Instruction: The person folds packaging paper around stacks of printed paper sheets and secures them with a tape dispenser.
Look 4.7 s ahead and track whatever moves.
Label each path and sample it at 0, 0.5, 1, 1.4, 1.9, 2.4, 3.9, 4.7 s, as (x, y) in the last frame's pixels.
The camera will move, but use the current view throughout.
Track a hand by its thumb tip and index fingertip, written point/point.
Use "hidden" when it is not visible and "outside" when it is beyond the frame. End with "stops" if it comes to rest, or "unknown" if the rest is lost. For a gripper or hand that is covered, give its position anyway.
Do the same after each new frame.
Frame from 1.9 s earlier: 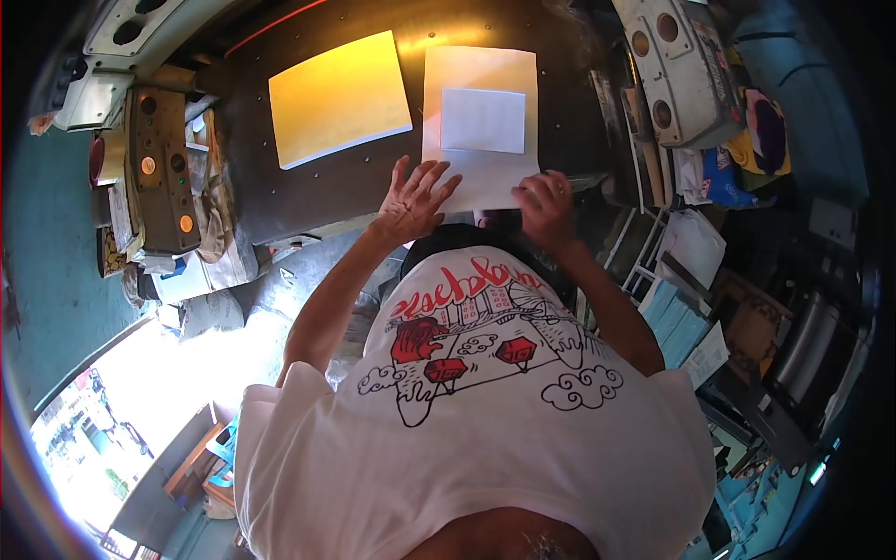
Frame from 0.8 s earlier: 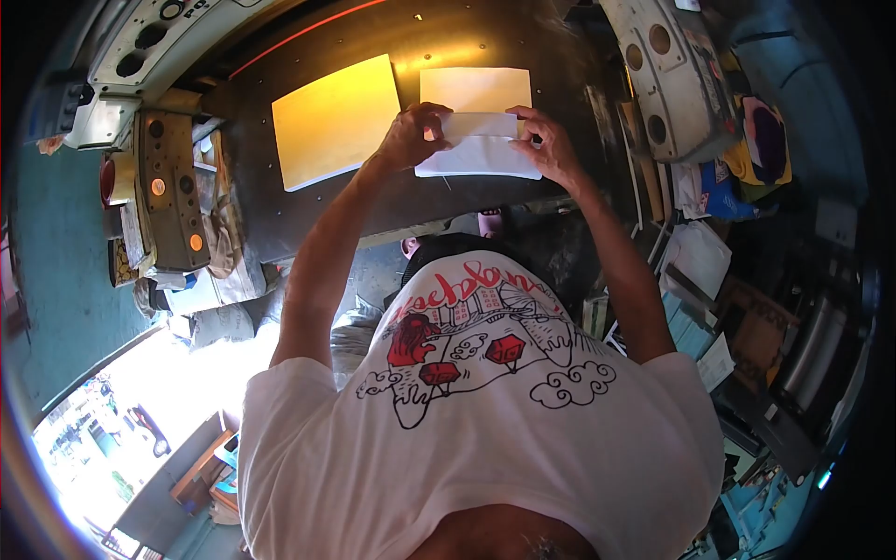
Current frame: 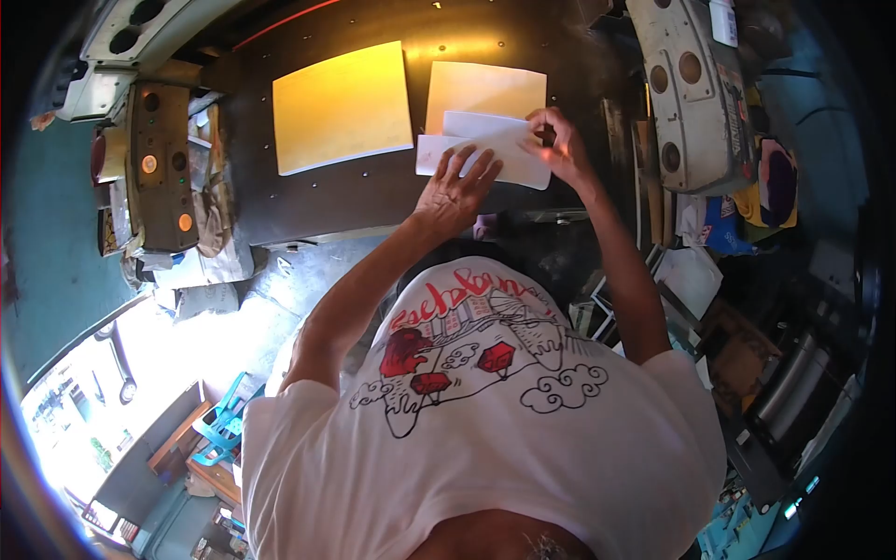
white wrapping paper: (484, 126) (484, 127) (480, 137) (478, 147) (475, 147) (476, 148) (446, 181) (459, 137)
blue tape dispenser: hidden hidden hidden hidden hidden hidden (164, 240) (251, 235)
left hand: (475, 191)/(497, 161) (482, 196)/(499, 163) (483, 197)/(497, 165) (481, 196)/(493, 168) (472, 196)/(487, 171) (472, 197)/(482, 167) (462, 196)/(459, 160) (510, 174)/(518, 137)
right hand: (526, 136)/(529, 120) (496, 91)/(497, 70) (490, 92)/(490, 89) (486, 146)/(485, 142) (486, 151)/(483, 145) (489, 166)/(482, 148) (167, 268)/(171, 240) (257, 257)/(248, 230)

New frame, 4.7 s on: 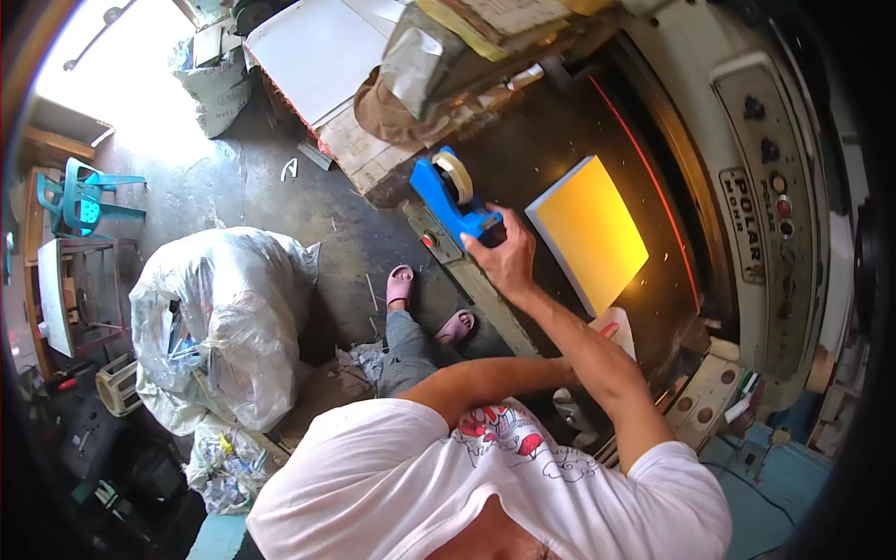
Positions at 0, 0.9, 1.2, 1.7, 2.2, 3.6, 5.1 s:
white wrapping paper: (610, 340) (613, 353) (613, 358) (616, 362) (612, 360) (619, 358) (619, 363)
left hand: (613, 389)/(637, 379) (610, 367)/(621, 345) (589, 367)/(609, 360) (587, 377)/(619, 366) (589, 376)/(620, 368) (597, 362)/(620, 352) (587, 365)/(620, 357)
right hand: (463, 237)/(486, 209) (500, 224)/(507, 235) (508, 263)/(513, 260) (626, 368)/(635, 362) (618, 360)/(627, 362) (485, 212)/(487, 215) (619, 344)/(629, 338)

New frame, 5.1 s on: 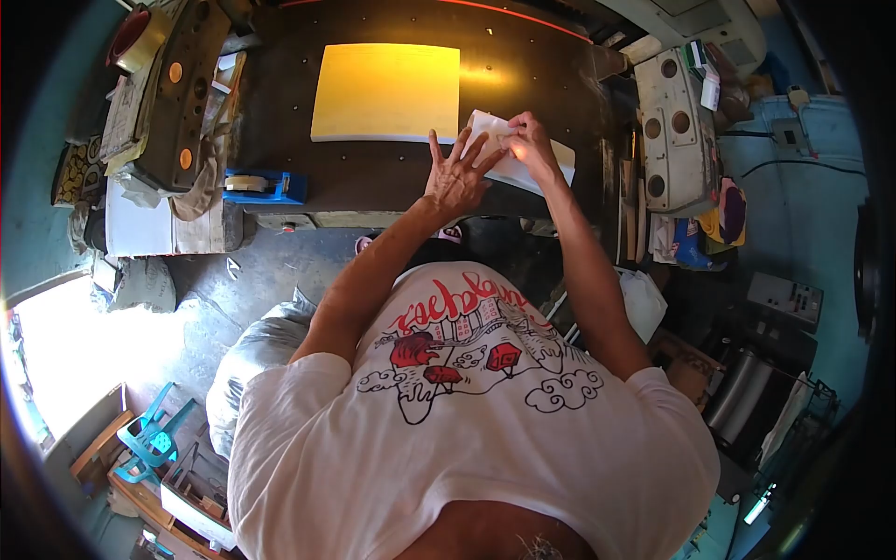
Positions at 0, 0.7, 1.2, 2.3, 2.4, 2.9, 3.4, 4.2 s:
left hand: (486, 184)/(504, 150) (477, 176)/(502, 152) (392, 217)/(411, 192) (316, 225)/(312, 202) (316, 222)/(313, 199) (314, 226)/(314, 203) (420, 205)/(432, 178) (535, 184)/(552, 162)
right hand: (499, 139)/(507, 125) (503, 144)/(526, 126) (508, 147)/(521, 121) (272, 184)/(282, 177) (272, 187)/(280, 182) (303, 189)/(311, 185) (514, 166)/(521, 137) (546, 161)/(556, 149)

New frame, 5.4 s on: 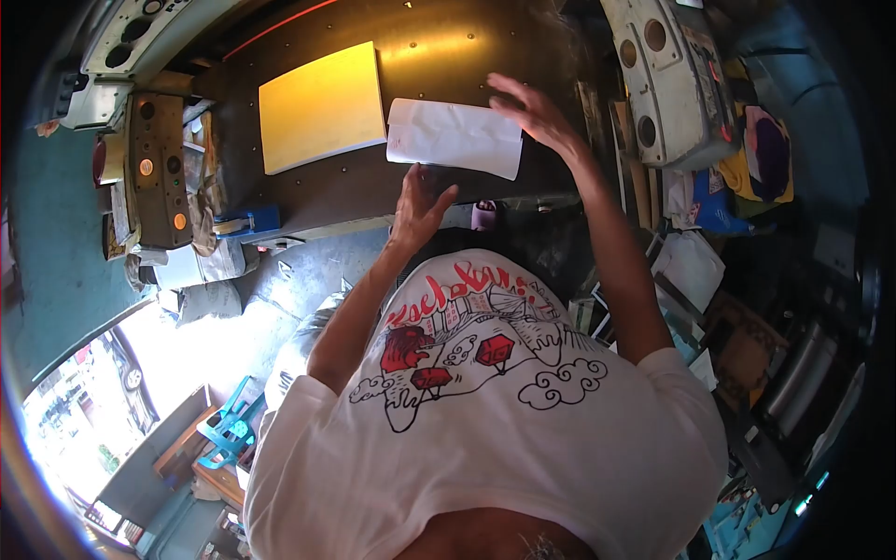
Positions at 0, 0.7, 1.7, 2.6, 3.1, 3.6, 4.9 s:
white wrapping paper: (454, 137) (461, 119) (462, 109) (465, 100) (464, 104) (464, 102) (463, 94)
left hand: (450, 187)/(424, 163) (399, 153)/(418, 153) (405, 171)/(437, 155) (424, 132)/(464, 118) (423, 138)/(456, 139) (425, 148)/(451, 141) (439, 161)/(441, 155)
right hand: (494, 108)/(493, 83) (472, 173)/(481, 168) (474, 194)/(464, 166) (482, 143)/(465, 115) (475, 160)/(472, 153) (464, 138)/(469, 116) (472, 140)/(473, 118)

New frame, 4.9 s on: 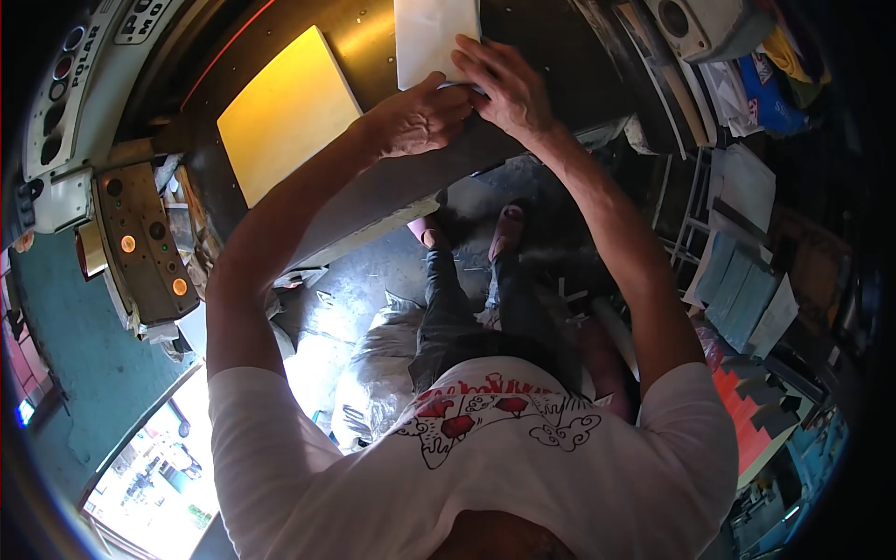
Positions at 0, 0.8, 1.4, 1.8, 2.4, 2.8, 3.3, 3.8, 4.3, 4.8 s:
white wrapping paper: (437, 39) (439, 40) (438, 41) (440, 42) (438, 43) (435, 39) (427, 30) (412, 42) (403, 52) (405, 41)
left hand: (435, 127)/(435, 118) (429, 126)/(435, 118) (438, 124)/(440, 112) (440, 122)/(442, 110) (431, 110)/(438, 96) (430, 95)/(435, 69) (431, 92)/(428, 53) (436, 96)/(427, 58) (430, 97)/(422, 61) (427, 92)/(422, 57)
right hand: (468, 88)/(457, 57) (462, 87)/(458, 56) (462, 88)/(456, 56) (460, 87)/(456, 56) (455, 94)/(454, 58) (457, 87)/(453, 60) (455, 82)/(447, 57) (238, 260)/(241, 247) (240, 272)/(248, 266) (272, 181)/(259, 179)

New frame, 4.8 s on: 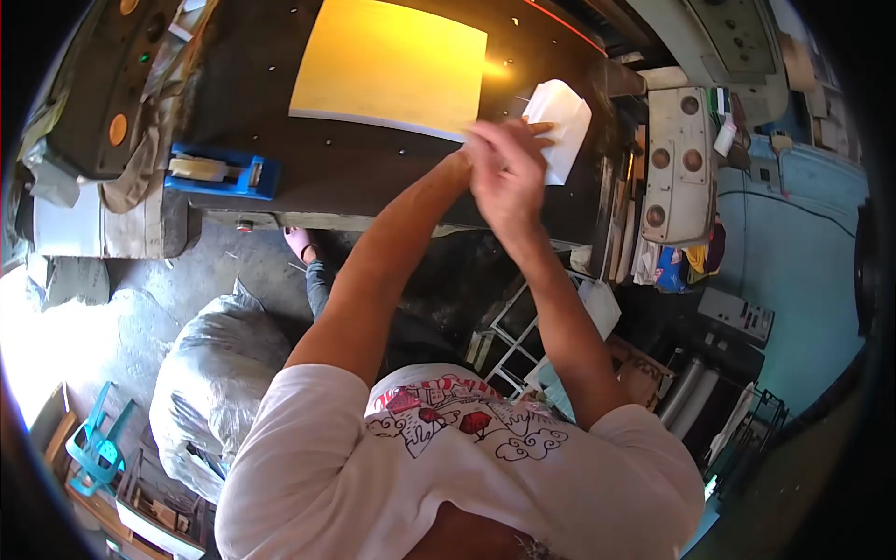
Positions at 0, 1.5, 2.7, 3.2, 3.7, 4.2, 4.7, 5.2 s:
white wrapping paper: (556, 129) (554, 130) (552, 167) (544, 171) (545, 165) (548, 164) (545, 160) (549, 155)
left hand: (532, 165)/(556, 147) (516, 160)/(554, 143) (540, 159)/(523, 138) (497, 190)/(488, 170) (499, 183)/(496, 176) (475, 193)/(509, 183) (477, 198)/(517, 184) (475, 207)/(510, 186)
right hand: (468, 139)/(470, 128) (540, 167)/(582, 161) (588, 180)/(593, 174) (556, 208)/(545, 188) (521, 229)/(540, 202) (522, 228)/(532, 196) (517, 222)/(526, 192) (527, 232)/(534, 207)

